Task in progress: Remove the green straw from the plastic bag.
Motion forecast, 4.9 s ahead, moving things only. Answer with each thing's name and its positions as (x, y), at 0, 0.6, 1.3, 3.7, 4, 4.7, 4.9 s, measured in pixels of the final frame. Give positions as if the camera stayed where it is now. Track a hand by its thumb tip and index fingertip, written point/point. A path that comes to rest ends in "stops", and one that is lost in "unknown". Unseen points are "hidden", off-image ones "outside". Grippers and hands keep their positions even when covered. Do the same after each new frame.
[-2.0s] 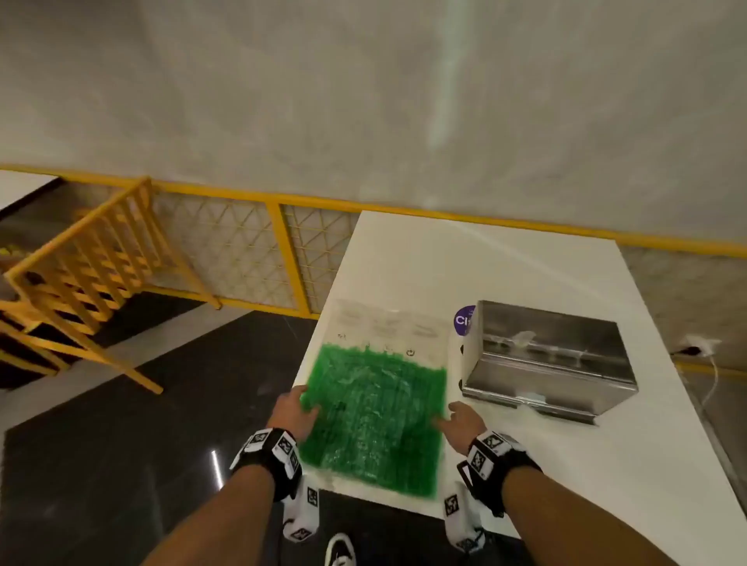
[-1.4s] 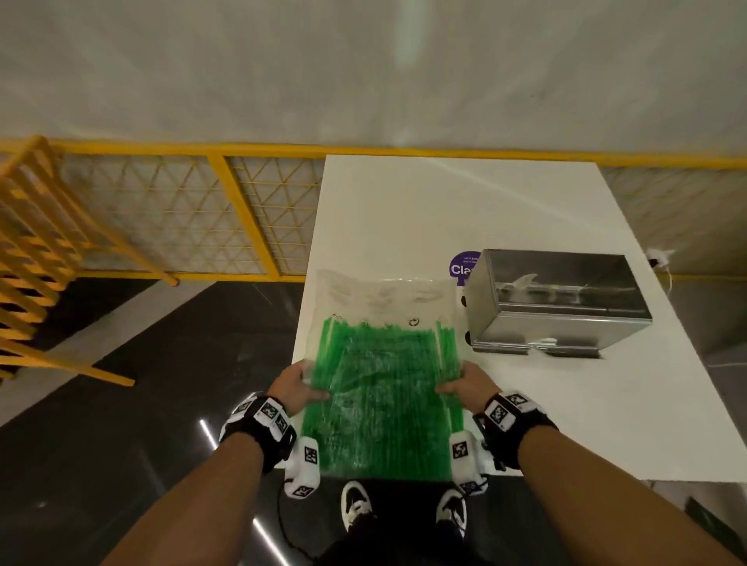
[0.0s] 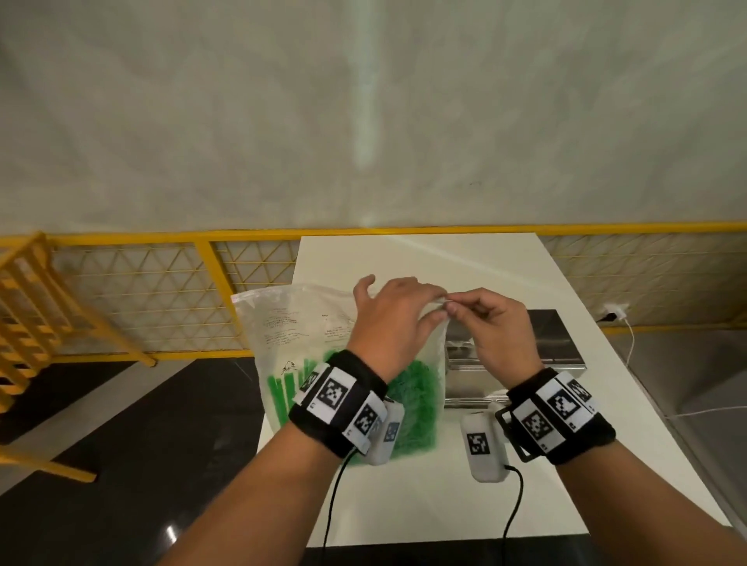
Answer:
clear plastic zip bag: (333, 362) (388, 377) (379, 367) (385, 436) (388, 440) (382, 429) (382, 433)
bunch of green straws: (391, 403) (392, 411) (388, 399) (395, 421) (395, 417) (386, 424) (388, 424)
left hand: (449, 306)/(447, 291) (267, 304)/(266, 302) (360, 414)/(348, 370) (371, 465)/(373, 460) (368, 433)/(371, 424) (374, 441)/(378, 450) (386, 454)/(381, 441)
right hand: (446, 307)/(445, 300) (507, 311)/(506, 305) (428, 369)/(421, 364) (397, 490)/(422, 408) (393, 466)/(402, 440) (408, 369)/(403, 375) (415, 383)/(416, 376)

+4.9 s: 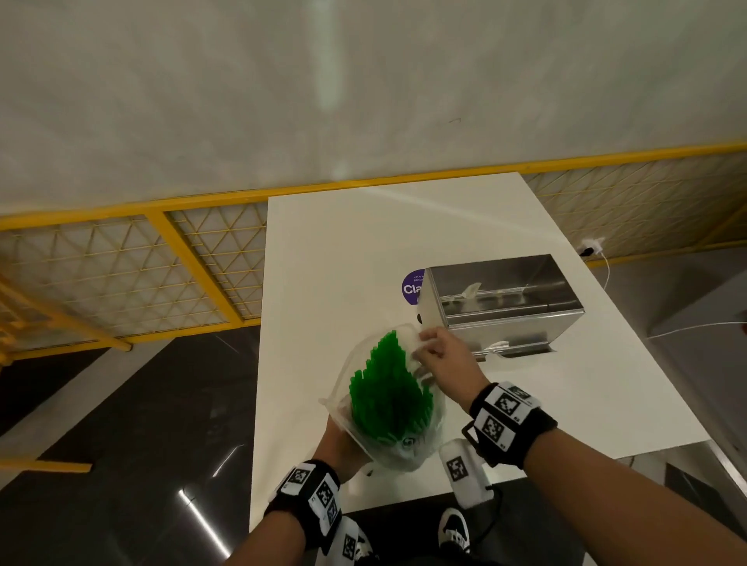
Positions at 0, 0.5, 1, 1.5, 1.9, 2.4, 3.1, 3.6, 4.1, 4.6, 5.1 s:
clear plastic zip bag: (385, 404) (392, 425) (386, 424) (391, 357) (447, 285) (506, 270) (499, 257) (475, 250) (466, 243) (463, 238) (448, 216)
bunch of green straws: (390, 393) (382, 378) (388, 365) (427, 303) (492, 281) (511, 285) (497, 278) (464, 274) (472, 280) stops
left hand: (392, 424)/(384, 410) (384, 430)/(379, 410) (365, 436)/(363, 402) (404, 369)/(367, 316) (422, 358)/(443, 268) (448, 308)/(473, 262) (472, 287)/(488, 220) (431, 278)/(402, 255) (376, 245)/(387, 239) (401, 253)/(383, 223) (383, 224)/(369, 218)
right hand: (415, 348)/(414, 340) (443, 422)/(421, 376) (383, 428)/(416, 346) (392, 360)/(405, 333) (455, 289)/(437, 285) (499, 264)/(457, 296) (483, 308)/(486, 265) (486, 309)/(491, 262) (522, 277)/(531, 249) (524, 268)/(521, 248) (508, 278)/(492, 270)

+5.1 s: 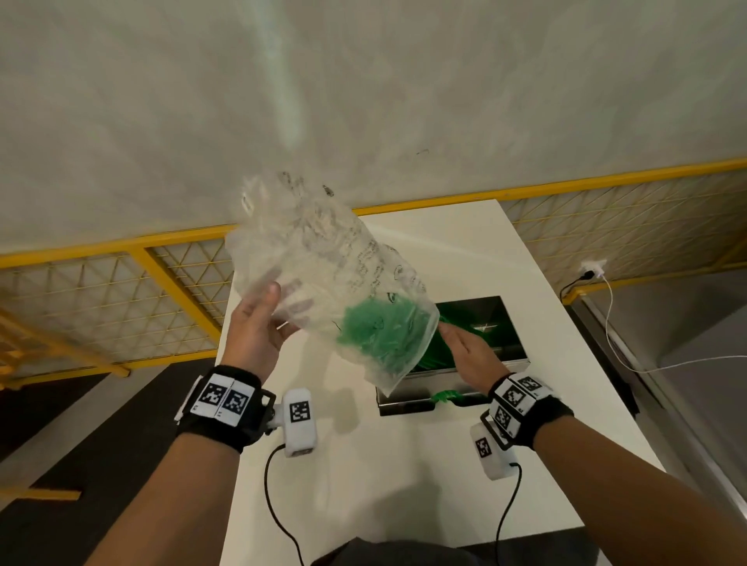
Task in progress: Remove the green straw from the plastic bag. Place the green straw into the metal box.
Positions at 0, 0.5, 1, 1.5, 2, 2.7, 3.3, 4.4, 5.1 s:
clear plastic zip bag: (335, 278) (298, 276) (199, 309) (261, 394) (274, 385) stops
bunch of green straws: (394, 333) (396, 335) (395, 334) (394, 334) (397, 334) (399, 335) (406, 333) (410, 323) (408, 324)
left hand: (282, 282)/(283, 270) (247, 295)/(241, 268) (176, 339)/(154, 321) (252, 453)/(254, 441) (154, 427)/(139, 420) (210, 406)/(195, 411) (381, 325)/(358, 327) (400, 352)/(392, 320) (416, 367)/(418, 340)
right hand: (440, 327)/(429, 316) (426, 345)/(424, 327) (425, 346)/(423, 328) (425, 347)/(423, 329) (427, 349)/(423, 333) (449, 339)/(444, 316) (416, 372)/(421, 349) (416, 359)/(417, 343) (426, 375)/(433, 365)

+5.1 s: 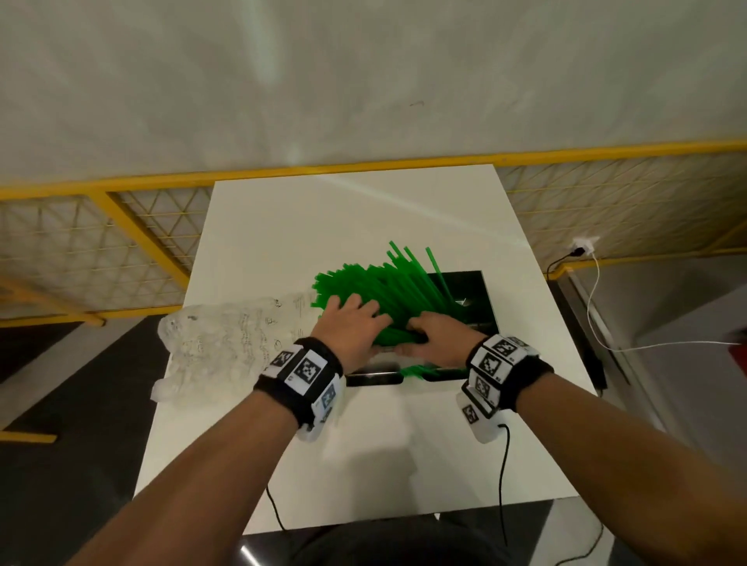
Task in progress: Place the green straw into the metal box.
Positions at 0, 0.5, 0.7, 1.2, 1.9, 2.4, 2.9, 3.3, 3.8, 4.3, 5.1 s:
bunch of green straws: (379, 295) (386, 297) (386, 295) (384, 295) (383, 294) (385, 295) (389, 296) (389, 300) (392, 305) (371, 309) (371, 305)
left hand: (383, 342)/(389, 313) (380, 337)/(371, 334) (377, 337)/(375, 321) (371, 340)/(375, 320) (373, 343)/(394, 308) (363, 346)/(384, 313) (346, 335)/(374, 306) (355, 339)/(367, 304) (350, 340)/(347, 277) (341, 296)/(327, 284) (333, 300)/(331, 284)
right hand: (393, 350)/(403, 340) (384, 355)/(387, 345) (387, 355)/(392, 344) (407, 338)/(401, 318) (420, 331)/(407, 312) (411, 340)/(421, 349) (406, 341)/(417, 347) (410, 338)/(406, 315) (436, 296)/(464, 265) (390, 317)/(401, 282) (393, 307)/(390, 269)

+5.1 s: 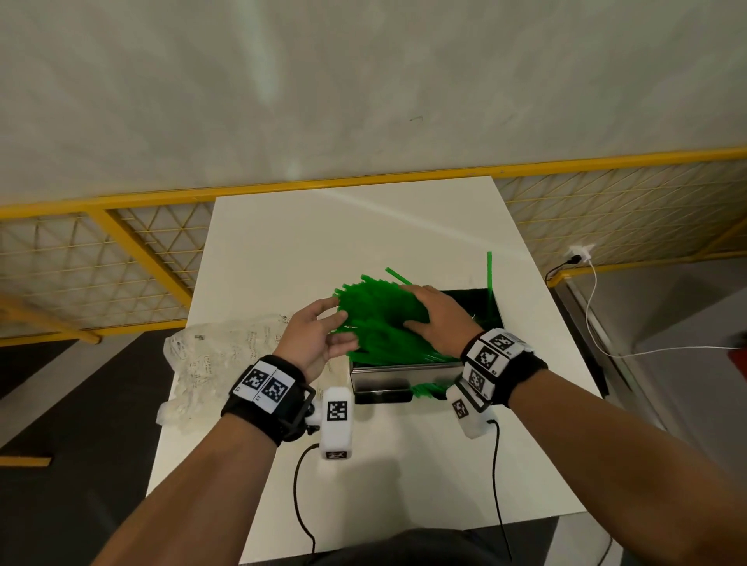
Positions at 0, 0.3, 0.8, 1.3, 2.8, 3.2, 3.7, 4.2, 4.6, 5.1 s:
bunch of green straws: (381, 321) (378, 325) (382, 325) (380, 322) (380, 325) (381, 325) (390, 323) (385, 326) (389, 326) (404, 314)
left hand: (344, 317)/(341, 301) (334, 305)/(334, 292) (314, 297)/(338, 285) (286, 306)/(339, 285) (304, 297)/(345, 281) (315, 291)/(348, 281) (348, 293)/(344, 278) (340, 305)/(344, 288) (358, 310)/(337, 280) (402, 357)/(395, 332)
right hand: (403, 322)/(398, 284) (402, 327)/(396, 293) (400, 366)/(405, 307) (394, 351)/(398, 310) (395, 335)/(409, 291) (392, 331)/(391, 291) (401, 368)/(425, 290) (396, 341)/(407, 302) (401, 360)/(411, 298) (405, 370)/(410, 356)

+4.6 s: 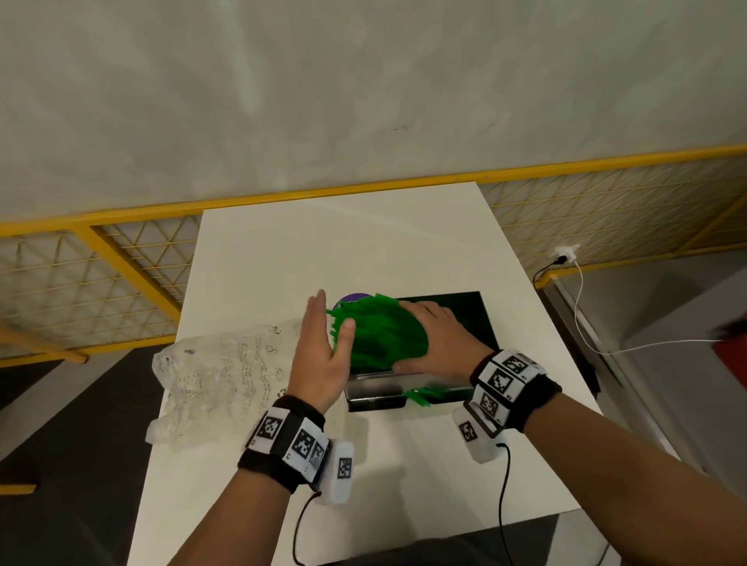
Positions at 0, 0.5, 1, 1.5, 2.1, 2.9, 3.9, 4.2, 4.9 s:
bunch of green straws: (379, 333) (394, 320) (397, 314) (398, 314) (402, 320) (400, 323) (387, 332) stops
left hand: (348, 318)/(326, 289) (393, 363)/(386, 339) (389, 351)/(383, 339) (388, 346)/(382, 332) (390, 361)/(390, 319) (387, 353)/(391, 341) (375, 379)/(360, 328) (379, 366)/(342, 300) (373, 350)/(360, 327)
right hand: (393, 366)/(400, 304) (397, 376)/(402, 362) (379, 380)/(394, 373) (381, 381)/(383, 358) (394, 365)/(388, 331) (457, 281)/(462, 258) (435, 333)/(412, 310) (419, 352)/(413, 321) (398, 366)/(398, 342)

